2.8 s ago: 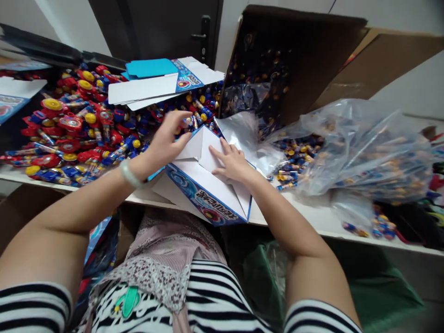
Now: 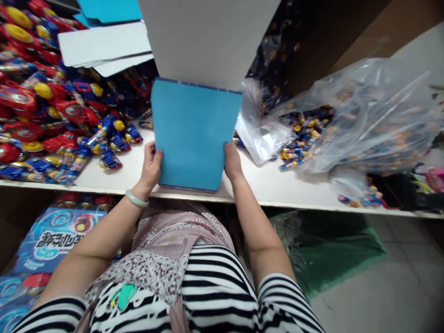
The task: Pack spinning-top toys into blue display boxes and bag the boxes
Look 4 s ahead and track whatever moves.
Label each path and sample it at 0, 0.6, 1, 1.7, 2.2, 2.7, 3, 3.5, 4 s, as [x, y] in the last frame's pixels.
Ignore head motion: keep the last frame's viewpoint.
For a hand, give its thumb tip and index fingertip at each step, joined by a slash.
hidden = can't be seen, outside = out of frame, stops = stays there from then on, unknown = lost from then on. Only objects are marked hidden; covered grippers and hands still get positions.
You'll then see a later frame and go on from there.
blue display box: [194, 134] [194, 142] [187, 144] [191, 148] [196, 155] stops
red spinning-top toy: hidden hidden hidden hidden hidden hidden [72, 108] [172, 86] [191, 123]
red spinning-top toy: hidden hidden hidden hidden hidden [60, 141] [68, 140] [80, 120] [158, 141]
left hand: [160, 150]/[158, 143] [173, 153]/[172, 137] [173, 153]/[173, 137] [176, 156]/[174, 143] [181, 159]/[181, 155] [64, 151]/[58, 150] [77, 152]/[78, 153] [95, 138]/[87, 136] [173, 157]/[164, 153]
right hand: [225, 139]/[225, 128] [214, 125]/[218, 128] [183, 117]/[180, 110] [169, 125]/[171, 121] [187, 149]/[193, 136] [148, 138]/[148, 134] [73, 113]/[64, 92] [156, 95]/[165, 67] [183, 128]/[182, 111]

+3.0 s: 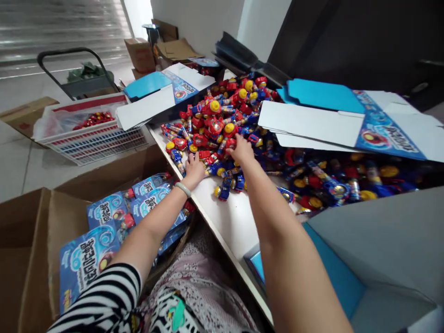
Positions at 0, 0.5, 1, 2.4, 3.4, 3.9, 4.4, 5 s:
red spinning-top toy: [228, 145] [366, 217] [331, 240] [321, 234] stops
red spinning-top toy: [207, 158] [231, 160] [274, 221] [346, 262] [311, 251] stops
red spinning-top toy: hidden hidden hidden hidden [232, 143] [307, 242] [320, 293] [300, 278]
left hand: [204, 169]/[202, 167] [228, 177]/[224, 171] [276, 249]/[269, 234] [299, 258]/[298, 237] [235, 159]/[233, 154] [251, 202]/[256, 200] [249, 167]/[249, 162] [247, 200]/[248, 202]
right hand: [228, 150]/[234, 135] [338, 212]/[381, 201] [318, 239]/[331, 222] [328, 259]/[366, 250] [330, 273]/[352, 260] [295, 233]/[322, 222] [298, 286]/[321, 285] [289, 283]/[308, 273]

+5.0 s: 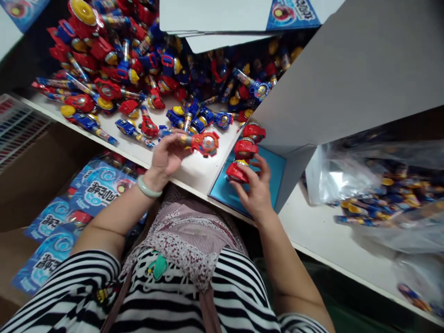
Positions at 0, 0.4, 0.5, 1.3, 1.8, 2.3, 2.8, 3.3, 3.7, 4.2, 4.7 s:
red spinning-top toy: [205, 142] [259, 186] [275, 192] [232, 197] stops
blue spinning-top toy: [163, 141] [163, 141] [163, 141] [222, 156] [297, 150] [284, 143] [283, 145] stops
blue spinning-top toy: [185, 141] [185, 141] [185, 141] [185, 141] [185, 143] [173, 139] [202, 122] [244, 123] [284, 138] [313, 159] [297, 159]
left hand: [178, 130]/[182, 133] [215, 206]/[226, 180] [197, 197]/[207, 173] [207, 179]/[202, 169] [193, 155]/[193, 142] [171, 143]/[169, 127] [197, 118]/[200, 99] [235, 117]/[241, 98] [290, 123]/[290, 109] [209, 116]/[198, 103] [201, 108]/[191, 94]
right hand: [233, 180]/[241, 165] [257, 192]/[276, 168] [262, 199]/[288, 178] [230, 191]/[258, 154] [295, 153]/[309, 137] [280, 150]/[281, 132] [280, 149]/[280, 131] [278, 155]/[278, 138] [279, 158]/[301, 117] [297, 161]/[317, 148] [286, 161]/[298, 148]

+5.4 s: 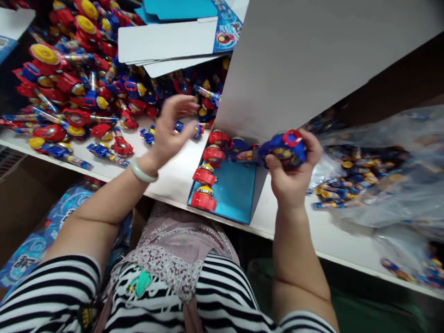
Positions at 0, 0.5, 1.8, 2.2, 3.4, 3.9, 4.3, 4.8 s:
blue spinning-top toy: [283, 151] [237, 167] [235, 163] stops
blue spinning-top toy: [148, 136] [148, 141] [275, 177] [255, 172] [257, 166] stops
blue spinning-top toy: hidden [169, 137] [159, 138] [171, 140] [232, 182] stops
blue spinning-top toy: [103, 152] [103, 152] [103, 152] [103, 152] [110, 159] [132, 158] [169, 157] [146, 146]
left hand: [200, 128]/[195, 108] [161, 148]/[148, 139] [163, 144]/[161, 134] [163, 131]/[182, 113] [124, 162]/[121, 147] [108, 147]/[102, 137] [172, 176]/[179, 151] [150, 133]/[161, 139]
right hand: [259, 155]/[289, 127] [232, 173]/[235, 155] [263, 186]/[280, 175] [251, 177]/[257, 160] [226, 191]/[236, 168] [181, 186]/[172, 173] [179, 149]/[174, 146] [171, 172]/[152, 155]

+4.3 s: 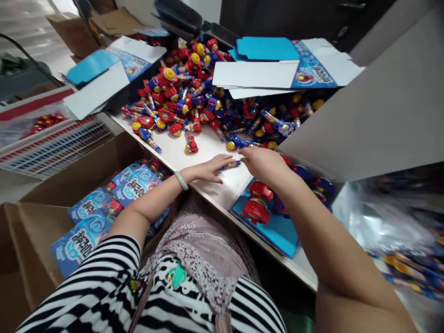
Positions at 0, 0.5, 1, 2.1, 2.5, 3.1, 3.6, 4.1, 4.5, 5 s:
blue spinning-top toy: [228, 165] [219, 150] [384, 254] [282, 231] stops
red spinning-top toy: [191, 143] [191, 143] [192, 144] [394, 247] [339, 235] [311, 220] [321, 227] stops
red spinning-top toy: hidden hidden hidden hidden hidden [200, 120] [216, 145] [389, 286] [309, 250] [310, 252]
left hand: [221, 182]/[234, 163] [224, 141]/[227, 148] [202, 150]/[195, 137] [252, 139]/[243, 131] [239, 156]/[243, 141] [203, 129]/[197, 119] [213, 152]/[219, 142] [285, 224]/[291, 216] [265, 187]/[264, 180] [265, 193]/[264, 190]
right hand: [242, 161]/[236, 157] [233, 177]/[225, 159] [353, 250]/[390, 223] [339, 235]/[412, 229] [309, 233]/[344, 229] [301, 228]/[322, 209] [261, 193]/[265, 167] [341, 268]/[405, 273] [293, 252]/[310, 240] [307, 261]/[311, 243]

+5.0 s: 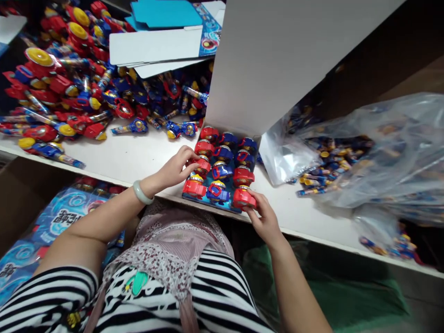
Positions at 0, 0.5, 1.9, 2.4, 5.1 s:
blue display box: [223, 168] [223, 168] [225, 160] [223, 161] [192, 175]
left hand: [198, 165]/[198, 162] outside/[229, 30] [194, 161]/[200, 139] [191, 164]/[198, 152] [161, 173]/[167, 160]
right hand: [245, 206]/[244, 190] [406, 47]/[328, 67] [261, 178]/[257, 156] [253, 185]/[246, 168] [290, 162]/[288, 156]

